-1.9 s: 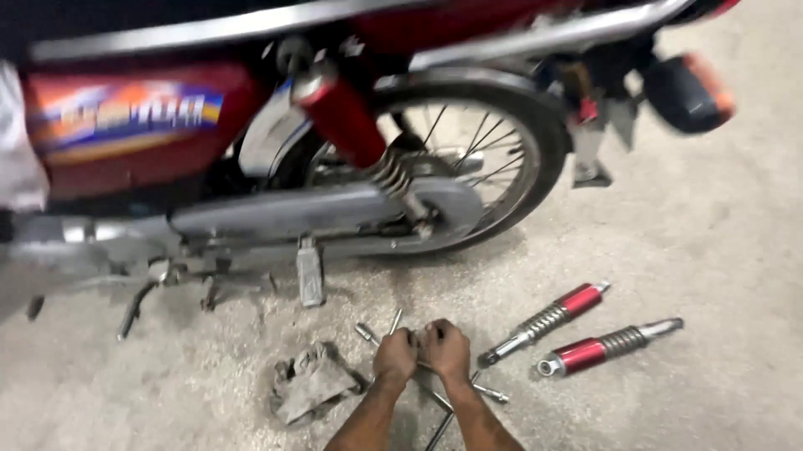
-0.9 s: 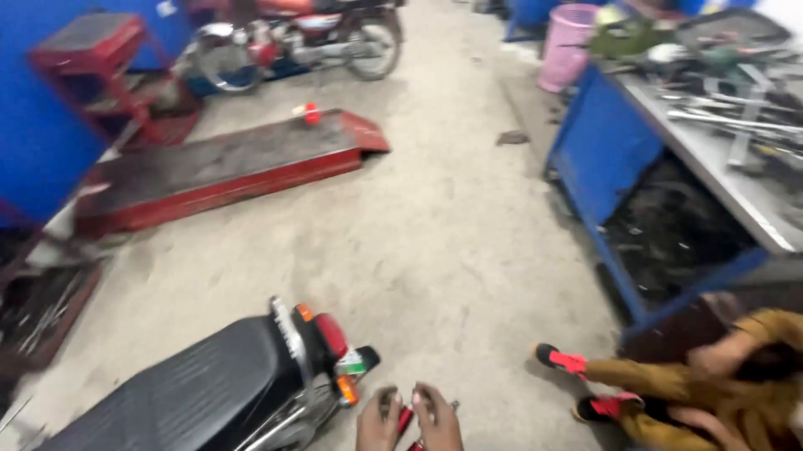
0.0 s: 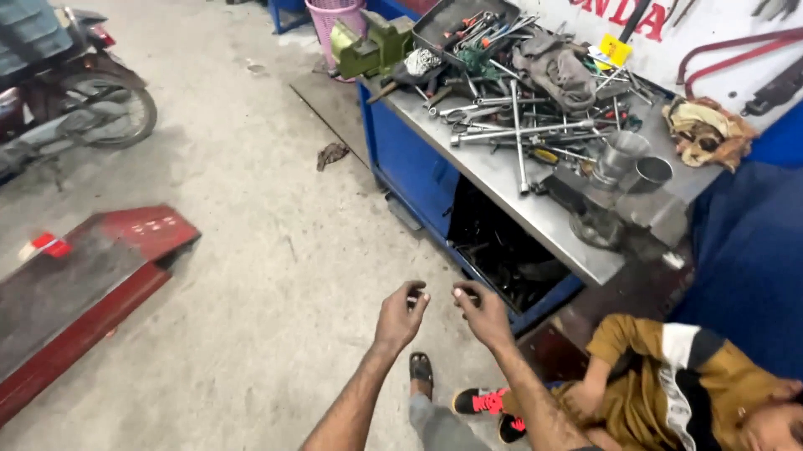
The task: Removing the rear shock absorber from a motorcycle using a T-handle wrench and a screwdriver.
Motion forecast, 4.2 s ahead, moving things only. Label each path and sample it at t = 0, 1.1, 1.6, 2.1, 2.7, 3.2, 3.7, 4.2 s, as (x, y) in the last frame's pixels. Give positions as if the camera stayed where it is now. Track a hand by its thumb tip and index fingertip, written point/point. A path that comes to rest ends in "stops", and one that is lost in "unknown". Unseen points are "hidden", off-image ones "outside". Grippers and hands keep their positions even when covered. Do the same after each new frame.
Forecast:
long screwdriver with orange and black handle: hidden (494, 36) (494, 36) (490, 37) (484, 13) (440, 49) (322, 125) (225, 332)
left hand: (427, 295)/(423, 285) (445, 27)/(445, 26) (459, 24)/(456, 21) (484, 38)/(478, 36) (480, 7)/(477, 10) (423, 49)/(425, 55) (308, 134)/(307, 135) (220, 336)/(208, 341)
right hand: (458, 293)/(456, 289) (468, 61)/(469, 71) (482, 54)/(480, 62) (492, 39)/(488, 50) (497, 21)/(493, 29) (442, 52)/(436, 54) (337, 126)/(327, 131) (252, 320)/(247, 333)

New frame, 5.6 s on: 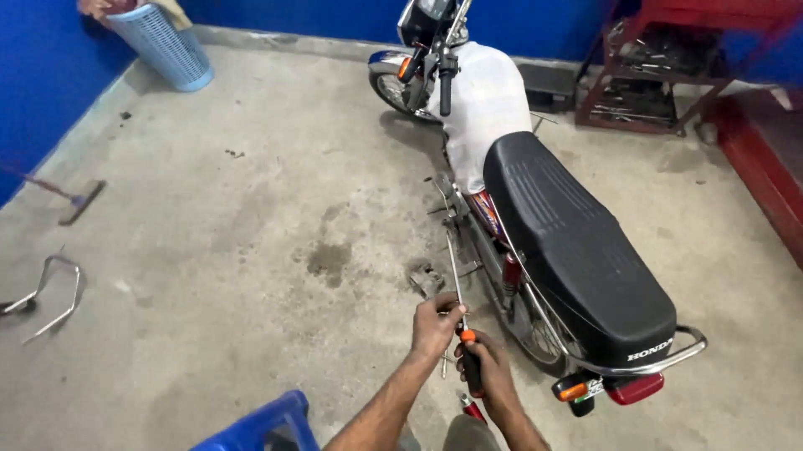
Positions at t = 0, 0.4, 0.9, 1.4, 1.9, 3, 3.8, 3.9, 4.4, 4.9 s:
long screwdriver with orange and black handle: (462, 316) (445, 258) (464, 250) (487, 304) (492, 332) (520, 353) (507, 351) stops
left hand: (466, 306)/(460, 295) (445, 256)/(444, 248) (468, 242)/(468, 241) (489, 285)/(490, 289) (497, 310)/(502, 309) (504, 311)/(505, 296) (505, 315)/(506, 307) (506, 322)/(507, 318) (509, 326)/(509, 325) (509, 329)/(509, 328)
right hand: (469, 343)/(460, 334) (443, 284)/(436, 279) (455, 269)/(454, 265) (483, 321)/(488, 316) (486, 346)/(492, 345) (517, 366)/(524, 370) (502, 363)/(495, 369) (499, 361)/(493, 366) (494, 358)/(489, 365) (498, 358)/(497, 364)

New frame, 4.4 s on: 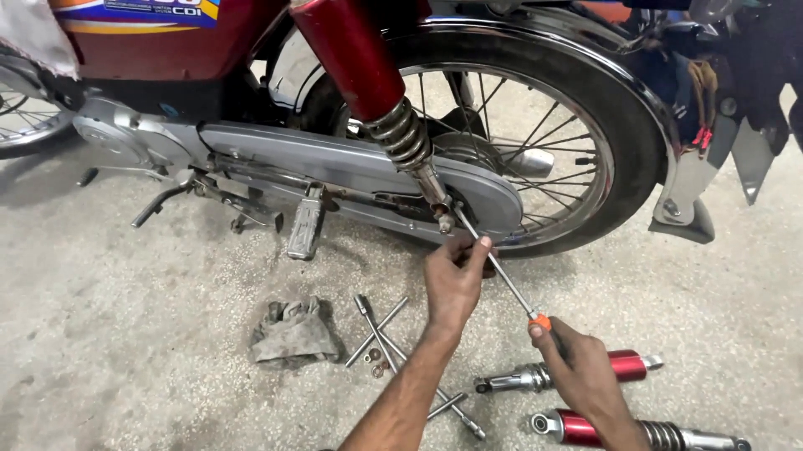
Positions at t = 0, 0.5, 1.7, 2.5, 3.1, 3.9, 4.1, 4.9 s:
long screwdriver with orange and black handle: (519, 298) (523, 291) (535, 267) (519, 293) (530, 268) (528, 262) (526, 257) (521, 258)
left hand: (490, 243)/(484, 242) (497, 248)/(490, 249) (501, 238)/(498, 247) (492, 241)/(489, 248) (494, 235)/(489, 241) (483, 226)/(475, 233) (477, 225)/(471, 234) (477, 219)/(470, 229)
right hand: (535, 330)/(535, 350) (534, 319)/(538, 331) (542, 291)/(565, 293) (519, 322)/(545, 330) (536, 293)/(557, 294) (535, 283)/(552, 282) (534, 274)/(550, 274) (523, 279)/(543, 285)

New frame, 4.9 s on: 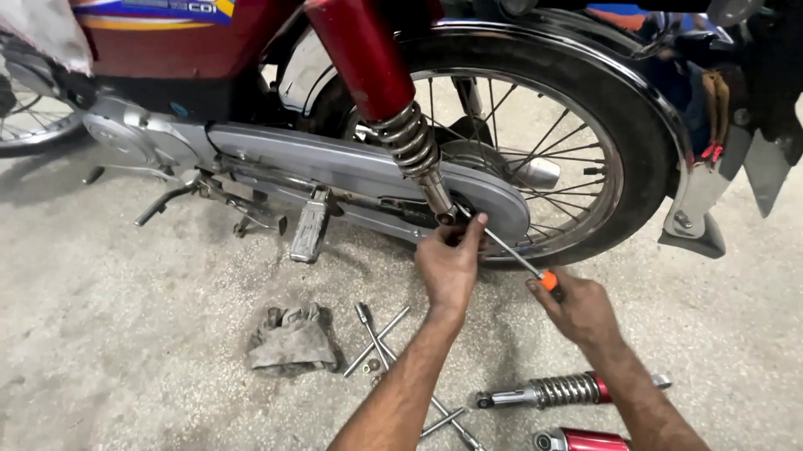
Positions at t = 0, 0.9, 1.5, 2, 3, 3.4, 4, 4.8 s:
long screwdriver with orange and black handle: (527, 264) (519, 275) (547, 249) (544, 258) (533, 308) (494, 290) (463, 291) (461, 293)
left hand: (483, 223)/(476, 233) (477, 220)/(459, 219) (476, 214)/(473, 215) (484, 217)/(486, 220) (483, 239)/(472, 238) (463, 236)/(453, 228) (450, 233)/(444, 225) (446, 233)/(442, 229)
right hand: (529, 287)/(549, 293) (518, 297)/(529, 292) (559, 277)/(584, 263) (552, 291)/(592, 288) (539, 335)/(560, 349) (493, 309)/(500, 320) (447, 299)/(462, 322) (447, 294)/(454, 323)

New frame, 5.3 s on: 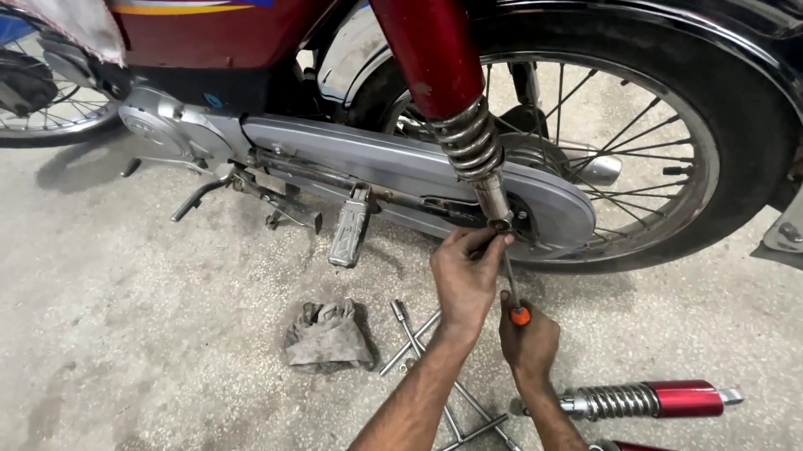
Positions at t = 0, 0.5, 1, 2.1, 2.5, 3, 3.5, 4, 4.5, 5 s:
long screwdriver with orange and black handle: (516, 296) (515, 296) (526, 283) (522, 275) (523, 274) (542, 319) (550, 284) (516, 326) (526, 291) (519, 286)
left hand: (511, 241)/(501, 234) (508, 239)/(501, 231) (500, 241)/(501, 239) (506, 247)/(504, 245) (503, 247)/(501, 245) (538, 274)/(495, 242) (540, 250)/(493, 239) (515, 281)/(503, 273) (514, 261)/(502, 260) (512, 261)/(503, 260)
right hand: (506, 296)/(508, 324) (506, 297)/(510, 319) (520, 290)/(526, 293) (522, 275)/(527, 282) (520, 273)/(526, 277) (526, 321)/(544, 351) (539, 296)/(550, 314) (508, 335)/(508, 338) (514, 297)/(521, 294) (509, 285)/(512, 289)

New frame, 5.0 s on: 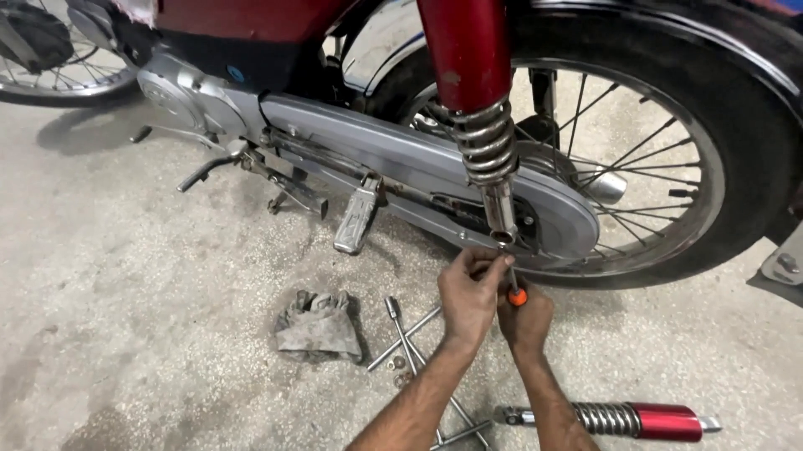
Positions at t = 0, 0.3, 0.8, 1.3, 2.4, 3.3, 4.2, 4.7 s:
long screwdriver with orange and black handle: (514, 286) (510, 285) (514, 285) (517, 284) (518, 280) (516, 277) (517, 276) (510, 315)
left hand: (511, 259)/(501, 258) (510, 258)/(502, 254) (512, 258)/(505, 253) (511, 253)/(510, 254) (528, 263)/(522, 278) (454, 232)/(488, 232) (450, 238)/(499, 227) (443, 248)/(471, 245)
right hand: (504, 285)/(506, 290) (499, 288)/(502, 292) (506, 290)/(511, 286) (509, 284)/(514, 283) (511, 285)/(517, 294) (520, 279)/(520, 288) (510, 268)/(518, 273) (514, 326)/(521, 329)

